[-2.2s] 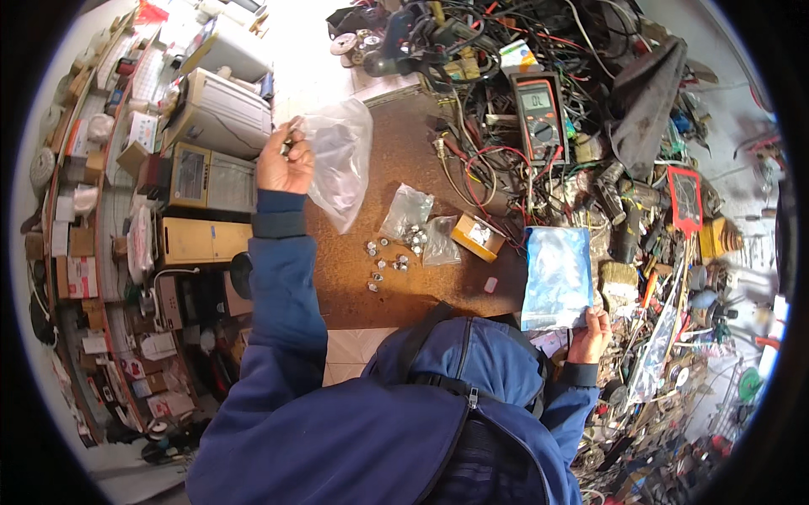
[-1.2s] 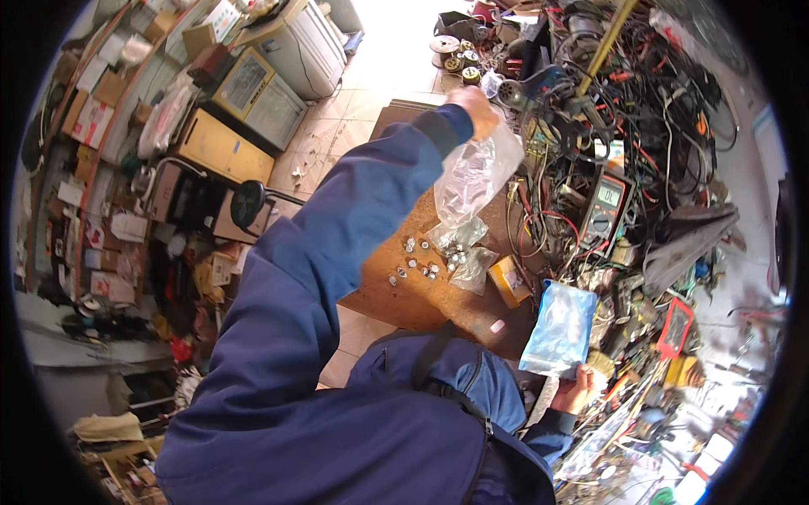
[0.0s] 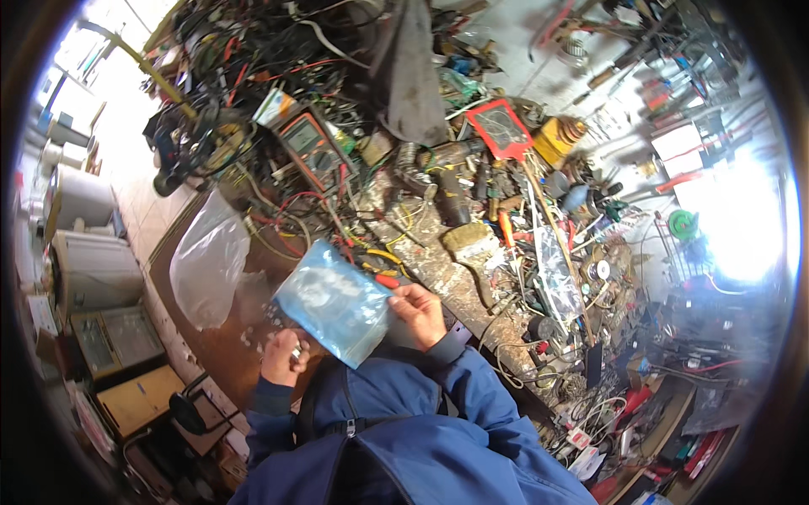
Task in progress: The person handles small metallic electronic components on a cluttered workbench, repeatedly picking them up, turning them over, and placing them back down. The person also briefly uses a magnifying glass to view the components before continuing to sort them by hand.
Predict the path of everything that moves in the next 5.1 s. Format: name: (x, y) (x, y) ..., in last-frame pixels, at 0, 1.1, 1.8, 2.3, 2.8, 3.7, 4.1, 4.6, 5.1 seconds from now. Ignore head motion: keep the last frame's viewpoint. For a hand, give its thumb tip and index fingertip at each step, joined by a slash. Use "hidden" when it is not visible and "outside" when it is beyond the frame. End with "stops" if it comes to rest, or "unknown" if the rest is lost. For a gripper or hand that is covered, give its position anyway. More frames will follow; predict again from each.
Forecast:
blue plastic zip bag: (334, 303) (287, 312) (271, 341) (273, 327) (303, 282) (371, 265) (377, 272) (364, 274) (355, 261)
gold-rimmed magnifying glass: hidden hidden hidden hidden (549, 377) (549, 377) (549, 377) (566, 363) (581, 348)
left hand: (287, 334)/(295, 341) (291, 329)/(292, 325) (277, 354)/(283, 350) (271, 342)/(279, 341) (299, 298)/(302, 298) (374, 283)/(372, 286) (380, 290)/(378, 292) (367, 293)/(365, 294) (359, 284)/(354, 279)
right hand: (392, 300)/(392, 298) (492, 248)/(489, 249) (397, 214)/(395, 209) (420, 290)/(419, 286) (453, 350)/(454, 347) (529, 386)/(532, 385) (532, 375)/(536, 373) (525, 355)/(531, 348) (589, 379)/(588, 372)

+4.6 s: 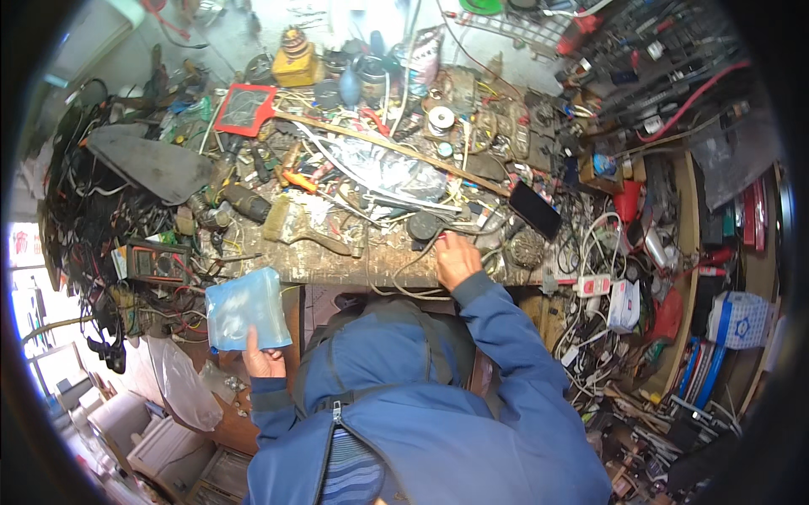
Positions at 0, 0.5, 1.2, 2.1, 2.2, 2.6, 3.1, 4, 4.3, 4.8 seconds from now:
blue plastic zip bag: (247, 311) (232, 308) (199, 334) stops
gold-rimmed magnifying glass: (488, 235) (494, 208) (218, 340) (216, 396) (210, 374) (208, 311) (299, 204) (297, 168) (294, 166) (284, 174)
small metal-capped thermostat switch: hidden hidden (223, 377) (202, 386) (199, 392) (193, 370) (239, 237) hidden hidden hidden
left hand: (249, 326)/(254, 326) (237, 325)/(237, 322) (204, 373)/(216, 370) (201, 390)/(192, 375) (199, 396)/(188, 380) (197, 370)/(195, 360) (254, 235)/(249, 221) (314, 160)/(316, 140) (310, 159)/(311, 139) (322, 167)/(294, 145)
right hand: (443, 258)/(443, 247) (532, 232)/(525, 225) (270, 360)/(254, 353) (239, 382)/(233, 377) (238, 369)/(234, 364) (240, 334)/(245, 329) (330, 249)/(329, 253) (337, 225)/(347, 195) (340, 225)/(342, 195) (330, 230)/(333, 200)

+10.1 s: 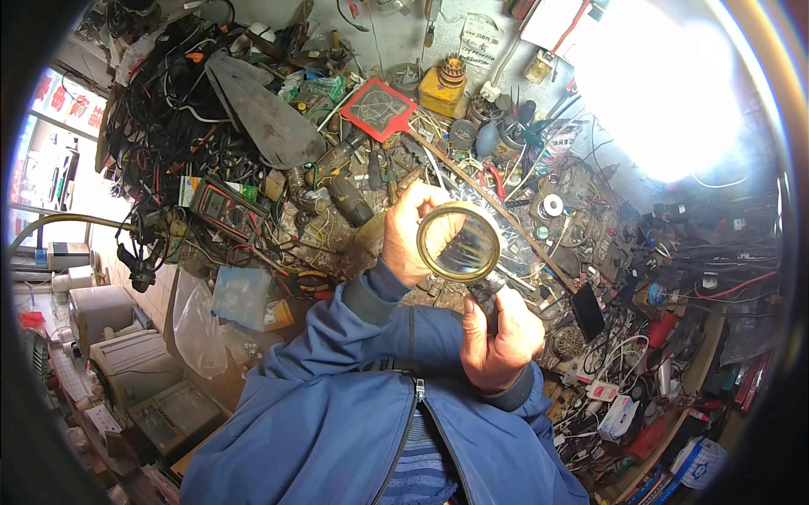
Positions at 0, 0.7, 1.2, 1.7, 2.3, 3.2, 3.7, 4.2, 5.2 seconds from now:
gold-rimmed magnifying glass: (459, 242) (468, 229) (471, 231) (468, 226) (482, 203) stops
small metal-capped thermostat switch: hidden (425, 229) (367, 264) (281, 314) (255, 354) (233, 388) (223, 368) stops
white ceramic thermostat switch: hidden hidden hidden hidden hidden (243, 398) (235, 378) (244, 372) (289, 384)
left hand: (466, 218)/(447, 208) (441, 232)/(421, 222) (374, 269)/(365, 259) (275, 319)/(285, 302) (236, 399)/(241, 394) (229, 393)/(228, 381) (220, 371)/(219, 365) stops
right hand: (463, 301)/(491, 281) (477, 274)/(489, 262) (477, 253)/(486, 254) (440, 269)/(447, 253) (309, 360)/(305, 353) (299, 369)/(296, 367) (247, 368)/(239, 360) (249, 374)/(243, 368) (253, 373)/(254, 371)

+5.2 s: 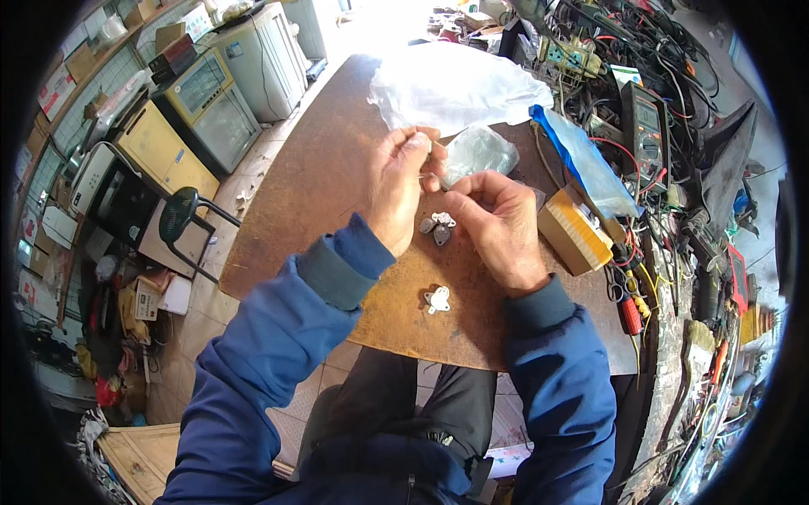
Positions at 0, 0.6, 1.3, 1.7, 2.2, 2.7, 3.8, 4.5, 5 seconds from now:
small metal-capped thermostat switch: (423, 143) (419, 145) (429, 182) (416, 180) (419, 180) (418, 181) (415, 173) (426, 187) hidden
white ceramic thermostat switch: (437, 299) (432, 254) (472, 182) (463, 175) (463, 175) (463, 175) (457, 180) (471, 183) (466, 179)
left hand: (423, 134)/(435, 134) (421, 136)/(436, 146) (462, 188)/(458, 185) (452, 181)/(444, 183) (456, 181)/(449, 183) (456, 183)/(447, 183) (451, 170)/(444, 171) (462, 188)/(457, 196) (461, 192)/(454, 199)
right hand: (446, 205)/(449, 205) (439, 259)/(436, 247) (490, 179)/(477, 168) (483, 181)/(475, 171) (482, 182)/(471, 176) unknown

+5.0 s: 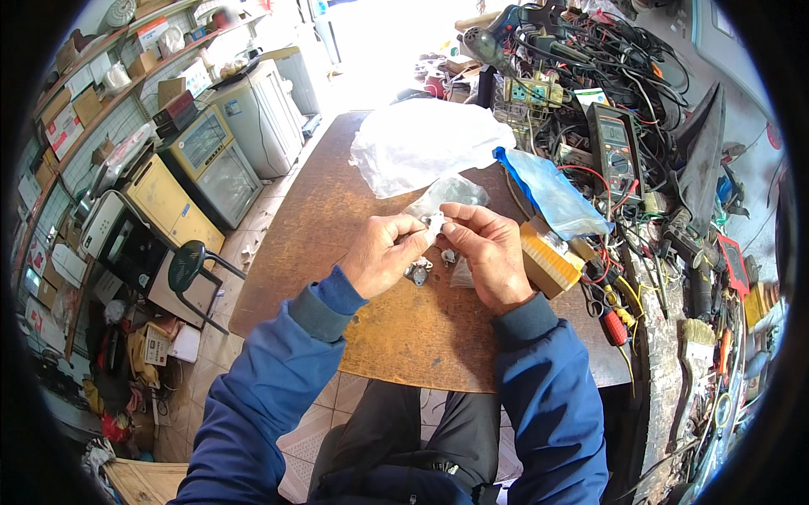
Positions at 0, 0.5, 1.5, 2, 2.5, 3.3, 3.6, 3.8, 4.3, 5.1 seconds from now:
left hand: (432, 236)/(430, 243) (431, 233)/(429, 240) (431, 233)/(430, 241) (433, 239)/(433, 243) (433, 240)/(433, 244) (427, 228)/(425, 238) (426, 230)/(426, 238) (427, 231)/(426, 235) (424, 229)/(424, 204) (421, 222)/(422, 217)
right hand: (448, 222)/(439, 211) (447, 224)/(440, 221) (448, 223)/(439, 222) (448, 225)/(438, 223) (448, 226)/(437, 223) (446, 225)/(438, 218) (444, 226)/(437, 222) (444, 226)/(438, 222) (444, 226)/(440, 221) (446, 222)/(439, 229)

